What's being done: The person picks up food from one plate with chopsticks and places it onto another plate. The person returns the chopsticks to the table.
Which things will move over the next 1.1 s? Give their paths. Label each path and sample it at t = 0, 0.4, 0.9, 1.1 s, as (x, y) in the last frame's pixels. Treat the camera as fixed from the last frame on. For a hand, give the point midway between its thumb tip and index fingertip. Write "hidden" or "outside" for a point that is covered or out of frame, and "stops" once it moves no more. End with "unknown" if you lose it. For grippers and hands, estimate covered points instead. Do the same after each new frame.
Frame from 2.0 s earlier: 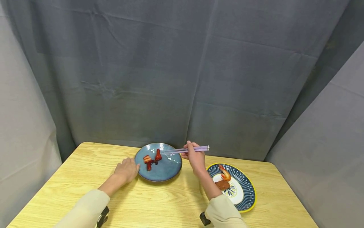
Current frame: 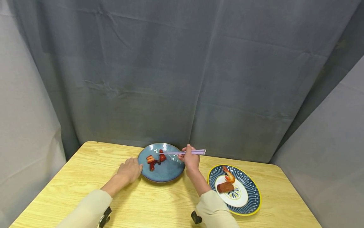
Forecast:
pair of lilac chopsticks: (183, 153) (186, 153) (190, 154) (192, 154)
right hand: (191, 147) (195, 147) (200, 148) (201, 148)

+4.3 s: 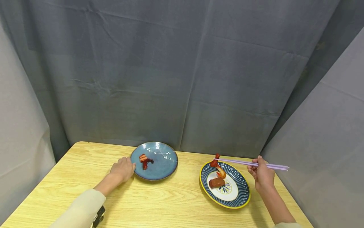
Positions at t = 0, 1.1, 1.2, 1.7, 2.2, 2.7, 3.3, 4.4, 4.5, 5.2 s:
pair of lilac chopsticks: (251, 164) (261, 173) (262, 173) (267, 176) (268, 178) (268, 178) (263, 176) (262, 174) (262, 173) (243, 164)
red-brown chicken drumstick: (215, 161) (225, 172) (225, 172) (229, 174) (230, 177) stops
right hand: (259, 157) (269, 166) (269, 167) (274, 169) (275, 171) (275, 171) (270, 171) (270, 167) (269, 166) (247, 156)

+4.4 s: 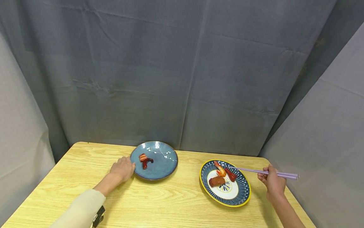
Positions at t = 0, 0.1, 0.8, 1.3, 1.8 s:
pair of lilac chopsticks: (262, 172) (262, 171) (243, 162) (226, 156) (206, 154)
right hand: (270, 165) (269, 164) (247, 154) (230, 149) (212, 146)

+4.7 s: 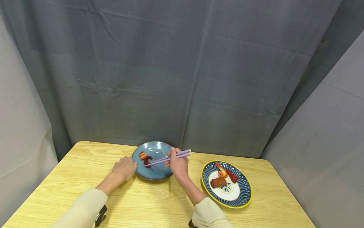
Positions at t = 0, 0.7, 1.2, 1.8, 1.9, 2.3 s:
pair of lilac chopsticks: (168, 159) (174, 158) (178, 157) (189, 155) (191, 155) (202, 154)
dark red curved octopus tentacle: (147, 161) (150, 160) (153, 159) (160, 155) (163, 154) (172, 153)
right hand: (176, 150) (182, 149) (188, 148) (197, 147) (200, 147) (211, 147)

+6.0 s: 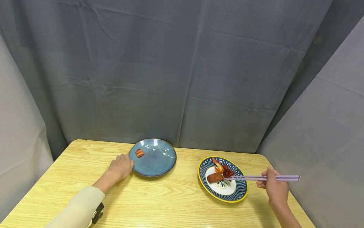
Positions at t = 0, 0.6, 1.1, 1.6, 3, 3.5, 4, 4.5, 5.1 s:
pair of lilac chopsticks: (263, 179) (264, 181) (264, 182) (264, 182) (229, 160) (205, 157) (188, 155) (176, 152) (165, 150)
dark red curved octopus tentacle: (226, 175) (226, 179) (226, 180) stops
right hand: (268, 169) (269, 171) (268, 172) (268, 171) (234, 152) (212, 149) (195, 147) (183, 145) (172, 143)

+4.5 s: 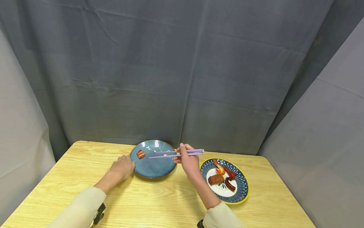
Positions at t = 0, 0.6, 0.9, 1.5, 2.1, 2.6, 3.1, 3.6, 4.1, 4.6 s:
pair of lilac chopsticks: (177, 153) (166, 151) (162, 150) (159, 150) (158, 151) (162, 151) (167, 152) (173, 150) (180, 149) (190, 150)
striped pork belly piece: (141, 155) (141, 155) (141, 155) (141, 155) (142, 154) (144, 156) (147, 156) (150, 153) (155, 152) (163, 152)
right hand: (184, 146) (174, 144) (170, 144) (166, 143) (165, 144) (170, 144) (176, 144) (182, 142) (189, 142) (199, 143)

